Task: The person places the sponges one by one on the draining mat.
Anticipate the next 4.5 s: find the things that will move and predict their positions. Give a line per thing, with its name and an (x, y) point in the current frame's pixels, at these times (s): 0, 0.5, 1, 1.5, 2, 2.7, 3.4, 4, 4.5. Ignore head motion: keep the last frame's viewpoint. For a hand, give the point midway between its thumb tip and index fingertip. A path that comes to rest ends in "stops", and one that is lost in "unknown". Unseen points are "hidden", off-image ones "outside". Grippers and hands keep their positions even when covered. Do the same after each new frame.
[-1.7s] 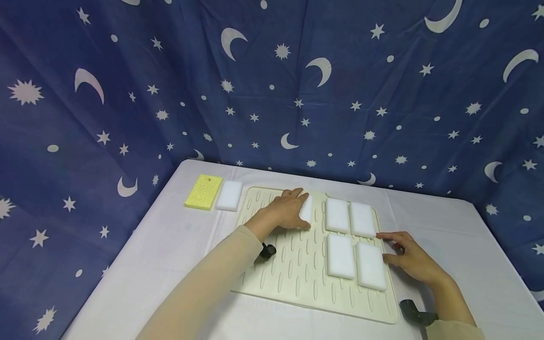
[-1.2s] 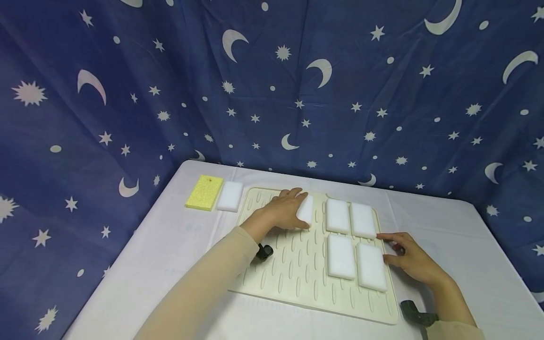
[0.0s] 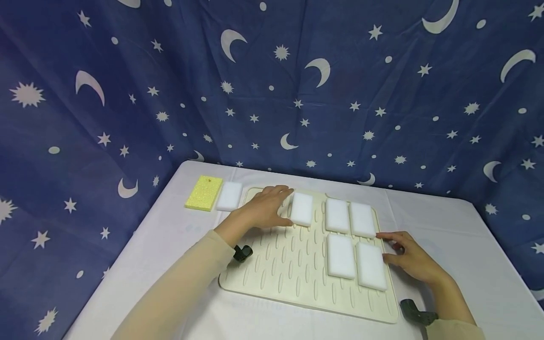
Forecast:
left hand: (292, 206) (284, 204) (276, 201) (267, 197) (255, 191) (245, 192) (239, 195) stops

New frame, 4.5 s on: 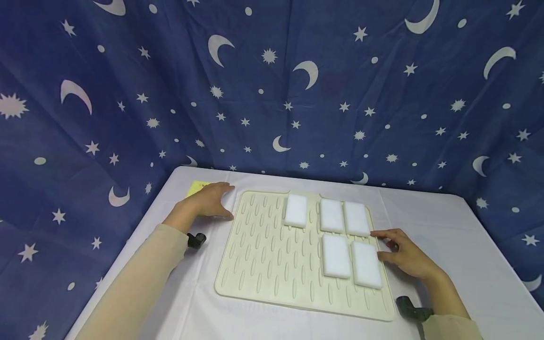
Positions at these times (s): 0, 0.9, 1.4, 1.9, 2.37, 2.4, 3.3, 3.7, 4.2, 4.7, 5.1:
white sponge: (225, 199) (226, 198) (229, 199) (234, 200) (242, 202) (243, 202) (254, 206) (258, 207) (261, 208) stops
left hand: (232, 201) (233, 200) (236, 199) (241, 200) (250, 203) (250, 203) unknown

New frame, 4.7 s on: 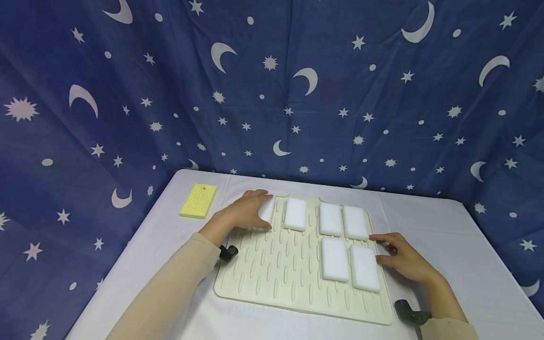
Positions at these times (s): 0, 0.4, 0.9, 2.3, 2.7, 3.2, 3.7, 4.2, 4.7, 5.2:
left hand: (271, 211) (271, 212) (272, 212) (266, 210) (259, 206) (252, 204) (243, 201) unknown

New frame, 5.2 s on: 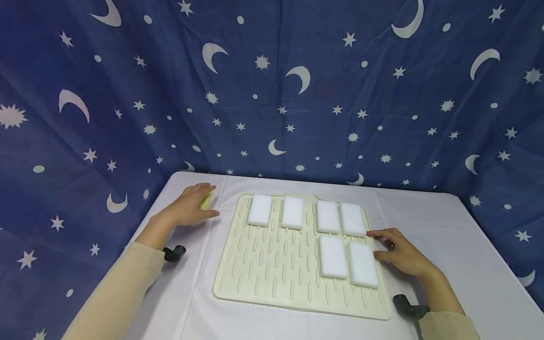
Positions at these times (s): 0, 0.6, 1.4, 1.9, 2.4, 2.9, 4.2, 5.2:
left hand: (216, 199) (209, 201) (204, 203) stops

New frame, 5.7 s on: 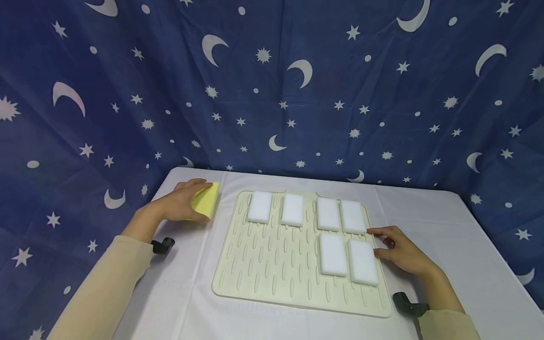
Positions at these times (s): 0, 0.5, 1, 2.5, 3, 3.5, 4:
yellow sponge: (202, 201) (206, 204) (211, 206) (233, 228) (241, 237) (250, 246) (253, 250)
left hand: (210, 201) (215, 203) (220, 206) (244, 230) (251, 238) (259, 249) (262, 253)

